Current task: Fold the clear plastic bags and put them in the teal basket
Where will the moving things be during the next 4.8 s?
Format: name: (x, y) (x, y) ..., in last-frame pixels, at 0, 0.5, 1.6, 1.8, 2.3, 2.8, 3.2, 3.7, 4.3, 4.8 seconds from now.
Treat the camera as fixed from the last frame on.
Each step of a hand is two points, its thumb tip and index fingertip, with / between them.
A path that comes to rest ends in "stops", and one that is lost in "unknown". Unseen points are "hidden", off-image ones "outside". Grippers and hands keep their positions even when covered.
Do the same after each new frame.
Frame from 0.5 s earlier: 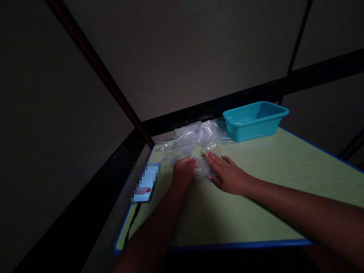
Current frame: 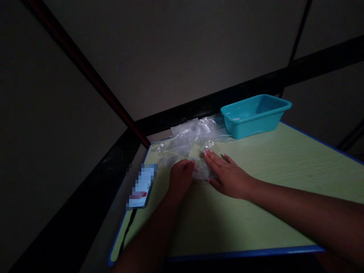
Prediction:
clear plastic bag: (200, 166) (199, 166) (194, 169) (194, 170) (192, 174) (192, 177) (190, 175) (191, 177) (190, 177) (198, 175)
left hand: (193, 161)/(197, 169) (192, 160)/(194, 169) (187, 164)/(184, 168) (184, 164)/(182, 169) (181, 169)/(181, 172) (181, 169)/(182, 172) (181, 169)/(181, 172) (179, 170)/(181, 173) (182, 166)/(179, 163) (194, 173)/(193, 159)
right hand: (211, 179)/(203, 154) (213, 177)/(204, 154) (211, 180)/(201, 157) (211, 180)/(198, 159) (210, 181)/(195, 165) (206, 190)/(193, 175) (207, 195)/(193, 177) (207, 194)/(194, 175) (208, 200)/(195, 180) (208, 200)/(195, 181)

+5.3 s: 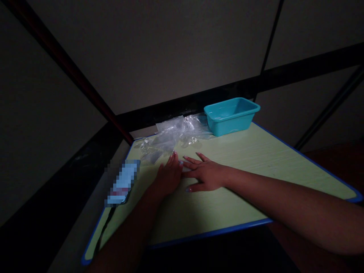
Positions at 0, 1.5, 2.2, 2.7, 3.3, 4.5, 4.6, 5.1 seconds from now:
left hand: (180, 165)/(178, 155) (191, 172)/(180, 156) (191, 174)/(180, 155) (192, 174)/(179, 155) (191, 175)/(177, 155) (180, 166)/(175, 154) (180, 164)/(175, 151) (197, 175)/(195, 158)
right hand: (190, 193)/(178, 175) (198, 175)/(186, 167) (194, 179)/(182, 174) (193, 174)/(185, 163) (190, 180)/(183, 165) (198, 195)/(186, 173) (198, 195)/(186, 173) (199, 199)/(184, 175)

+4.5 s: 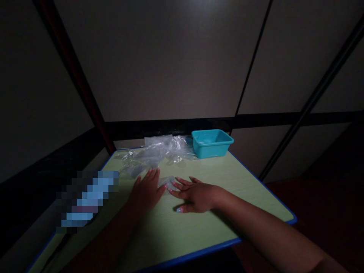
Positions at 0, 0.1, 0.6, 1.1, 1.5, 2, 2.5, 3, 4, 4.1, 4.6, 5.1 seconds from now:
left hand: (162, 184)/(159, 170) (163, 181)/(159, 168) (178, 194)/(178, 177) (170, 190)/(166, 176) (172, 193)/(166, 175) (172, 189)/(166, 175) (168, 187)/(159, 174) (162, 183)/(146, 173) (158, 185)/(145, 176) (156, 184)/(142, 176) (185, 190)/(180, 171) (182, 189)/(176, 173)
right hand: (178, 215)/(168, 191) (178, 215)/(168, 191) (178, 219)/(166, 193) (178, 221)/(170, 192) (174, 203)/(168, 182) (170, 209)/(166, 178) unknown

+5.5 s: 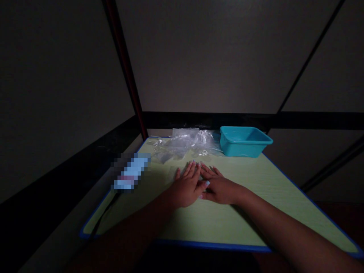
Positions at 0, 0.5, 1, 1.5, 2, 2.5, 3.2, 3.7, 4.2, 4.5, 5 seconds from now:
left hand: (207, 182)/(201, 166) (203, 178)/(192, 165) (202, 178)/(192, 167) (203, 181)/(193, 167) (206, 181)/(202, 163) (205, 184)/(201, 167) (194, 173)/(185, 158) (201, 180)/(197, 165) unknown
right hand: (199, 198)/(192, 183) (201, 205)/(191, 187) (200, 197)/(192, 176) (201, 210)/(191, 180) (201, 212)/(191, 179) unknown

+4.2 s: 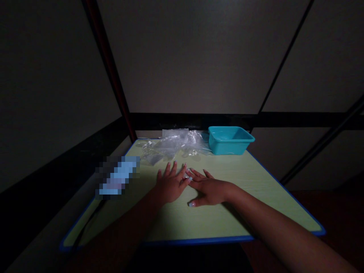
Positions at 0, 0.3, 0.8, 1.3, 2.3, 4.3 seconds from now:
clear plastic bag: (181, 176) (181, 175) (181, 176) (181, 174) (182, 175) (189, 170)
right hand: (191, 210)/(182, 178) (191, 210)/(183, 179) (191, 209)/(184, 177) (188, 182)/(183, 164) (187, 178)/(182, 166) (207, 174)/(202, 175)

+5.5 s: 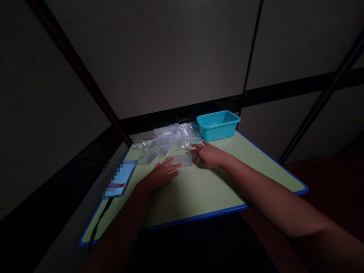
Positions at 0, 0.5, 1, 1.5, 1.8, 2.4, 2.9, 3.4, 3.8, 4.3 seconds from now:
left hand: (179, 172)/(182, 165) (179, 172)/(181, 164) (177, 170)/(175, 158) (176, 164)/(178, 161) (178, 165)/(179, 162) (178, 164)/(178, 164) (176, 165)/(176, 166) (173, 167)/(173, 160) (177, 163)/(172, 152) (186, 171)/(181, 160)
right hand: (201, 162)/(194, 165) (199, 164)/(191, 167) (195, 162)/(184, 165) (190, 156)/(182, 156) (189, 157)/(183, 155) (189, 154)/(183, 150) (190, 157)/(185, 153) (187, 166)/(182, 156) (184, 175)/(179, 161) (187, 164)/(181, 156)

